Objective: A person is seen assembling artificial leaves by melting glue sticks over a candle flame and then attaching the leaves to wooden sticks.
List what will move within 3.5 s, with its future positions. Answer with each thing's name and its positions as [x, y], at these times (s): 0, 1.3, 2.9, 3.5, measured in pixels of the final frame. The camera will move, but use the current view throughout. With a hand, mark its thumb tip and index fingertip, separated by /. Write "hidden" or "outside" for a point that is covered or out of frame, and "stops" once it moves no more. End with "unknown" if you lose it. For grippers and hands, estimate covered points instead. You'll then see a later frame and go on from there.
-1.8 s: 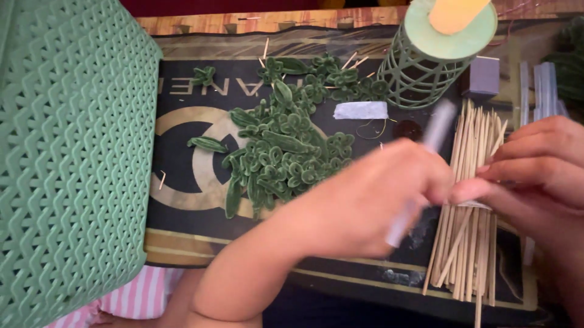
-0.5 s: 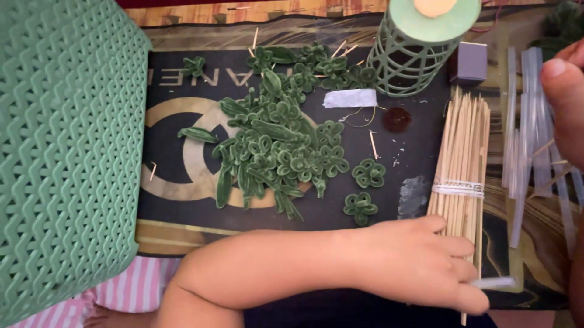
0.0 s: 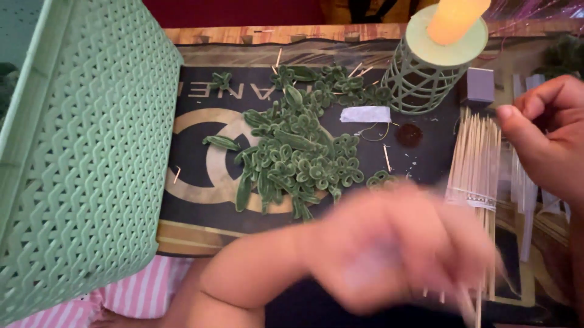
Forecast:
short translucent glue stick: hidden outside [260, 39] [251, 44]
wooden skewer: [466, 305] [472, 157] [419, 172] [419, 172]
left hand: [417, 287]/[429, 286] outside [293, 28]/[272, 33] [286, 32]/[263, 37]
right hand: [504, 107]/[528, 113] [471, 137]/[471, 125] outside [405, 72]/outside

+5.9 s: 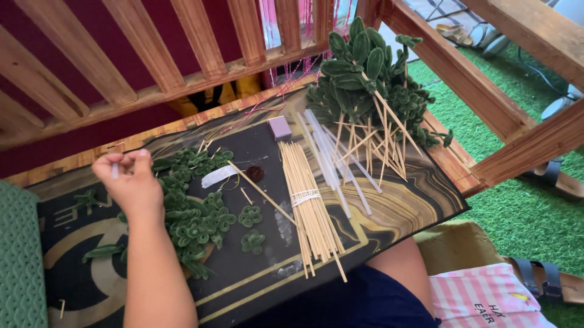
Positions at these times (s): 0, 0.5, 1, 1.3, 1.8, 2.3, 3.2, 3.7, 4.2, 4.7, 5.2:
short translucent glue stick: [115, 170] [120, 169] [111, 170] [111, 169] [116, 164] [161, 163] [182, 102] [192, 88] stops
wooden skewer: [265, 195] [265, 195] [265, 195] [265, 195] [265, 195] [265, 195] [270, 207] [271, 195] [271, 191] [272, 192] [273, 195]
left hand: [138, 153]/[120, 159] [141, 151]/[123, 159] [133, 152]/[115, 159] [132, 152]/[113, 158] [122, 152]/[135, 154] [150, 151]/[173, 142] [184, 105]/[183, 94] [189, 85]/[197, 87] [192, 85]/[197, 80] [193, 84]/[197, 82] [193, 84]/[195, 77]

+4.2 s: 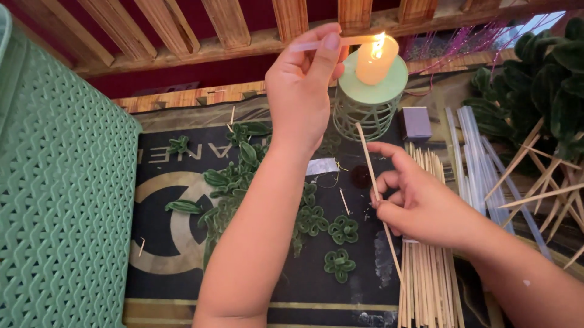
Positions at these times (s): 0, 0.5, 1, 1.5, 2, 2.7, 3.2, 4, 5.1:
short translucent glue stick: [333, 43] [332, 43] [335, 42] [337, 41] [335, 41] [338, 41] [335, 40] [333, 41] [289, 148]
wooden skewer: [381, 205] [382, 208] [381, 212] [380, 214] [381, 215] [381, 217] [380, 220] [381, 222] [378, 241]
left hand: [333, 39]/[338, 32] [334, 38]/[338, 35] [335, 37]/[338, 27] [335, 37]/[338, 28] [335, 37]/[338, 26] [336, 37]/[339, 26] [336, 37]/[339, 25] [336, 38]/[339, 26] [301, 140]/[291, 143]
right hand: [382, 208]/[364, 151] [387, 211]/[363, 149] [388, 216]/[358, 152] [380, 211]/[356, 154] [386, 212]/[356, 154] [387, 215]/[353, 157] [385, 218]/[352, 158] [388, 221]/[350, 162] [371, 229]/[337, 187]

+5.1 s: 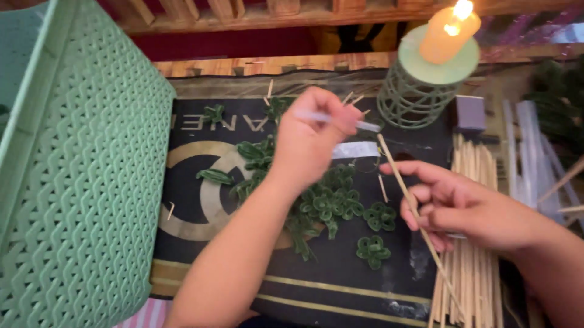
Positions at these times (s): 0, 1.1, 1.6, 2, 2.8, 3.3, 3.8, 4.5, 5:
short translucent glue stick: [339, 121] [361, 176] [327, 145] [270, 98] [337, 117] [353, 139] [376, 152] [389, 164] [383, 156]
wooden skewer: [422, 228] [427, 229] [433, 220] [432, 224] [448, 226] [452, 231] [424, 180] [419, 176] [415, 175]
green pipe-cleaner leaf: [297, 102] [297, 102] [297, 102] [297, 102] [367, 146] [377, 176] [400, 177] [413, 179] [408, 178]
left hand: [354, 113]/[342, 116] [366, 136]/[370, 151] [348, 111]/[352, 110] [279, 98]/[288, 91] [352, 140]/[345, 136] [367, 168]/[354, 157] [360, 170]/[376, 177] [384, 170]/[393, 186] [378, 171]/[386, 179]
right hand: [416, 215]/[381, 169] [419, 213]/[384, 168] [428, 210]/[390, 163] [430, 217]/[384, 171] [414, 202]/[383, 177] [412, 209]/[379, 192] [429, 193]/[409, 187] [412, 190]/[412, 184] [411, 192]/[415, 175]

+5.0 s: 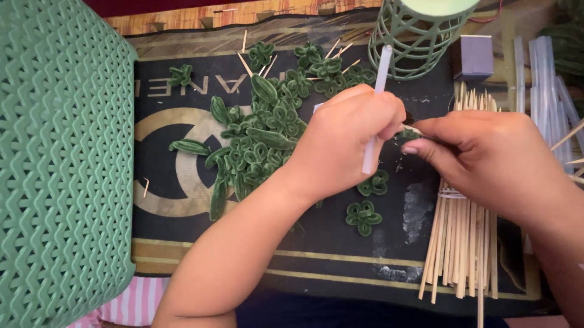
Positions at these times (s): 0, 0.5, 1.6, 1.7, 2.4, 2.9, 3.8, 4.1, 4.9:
short translucent glue stick: [377, 109] [384, 114] [347, 102] [340, 101] [343, 104] [350, 104] [333, 85] [333, 85] outside
wooden skewer: [414, 131] [414, 133] [425, 161] [427, 161] [432, 139] [427, 137] [428, 128] [424, 130] [417, 108]
green pipe-cleaner leaf: [406, 135] [407, 136] [386, 157] [387, 157] [393, 138] [395, 135] [395, 122] [392, 122] [373, 92]
left hand: [371, 128]/[381, 136] [384, 133]/[383, 141] [375, 164]/[343, 123] [369, 163]/[337, 122] [385, 155]/[352, 136] [391, 146]/[362, 134] [380, 110]/[348, 99] [382, 100]/[344, 99] [224, 27]/outside
right hand: [410, 151]/[415, 131] [410, 146]/[413, 144] [419, 175]/[435, 174] [421, 174]/[435, 173] [425, 152]/[447, 173] [422, 148]/[442, 169] [421, 139]/[434, 157] [416, 141]/[433, 158] [443, 125]/[414, 102]

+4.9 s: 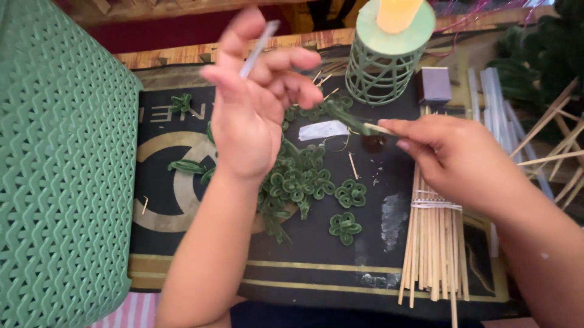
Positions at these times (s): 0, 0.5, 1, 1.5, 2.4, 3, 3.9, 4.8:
short translucent glue stick: [258, 49] outside [365, 5] [364, 6] [360, 6] [358, 7] [363, 6] [364, 5]
wooden skewer: [383, 130] [391, 138] [404, 127] [400, 127] [395, 129] stops
green pipe-cleaner leaf: [346, 118] [345, 120] [359, 98] [358, 96] [354, 100] stops
left hand: [211, 73]/[266, 27] outside outside [378, 7]/outside [380, 4]/outside [378, 4]/outside [380, 3]/outside [383, 3]/outside
right hand: [405, 144]/[381, 126] [396, 147]/[400, 144] [419, 137]/[394, 128] [413, 135]/[392, 127] [411, 138]/[388, 128] stops

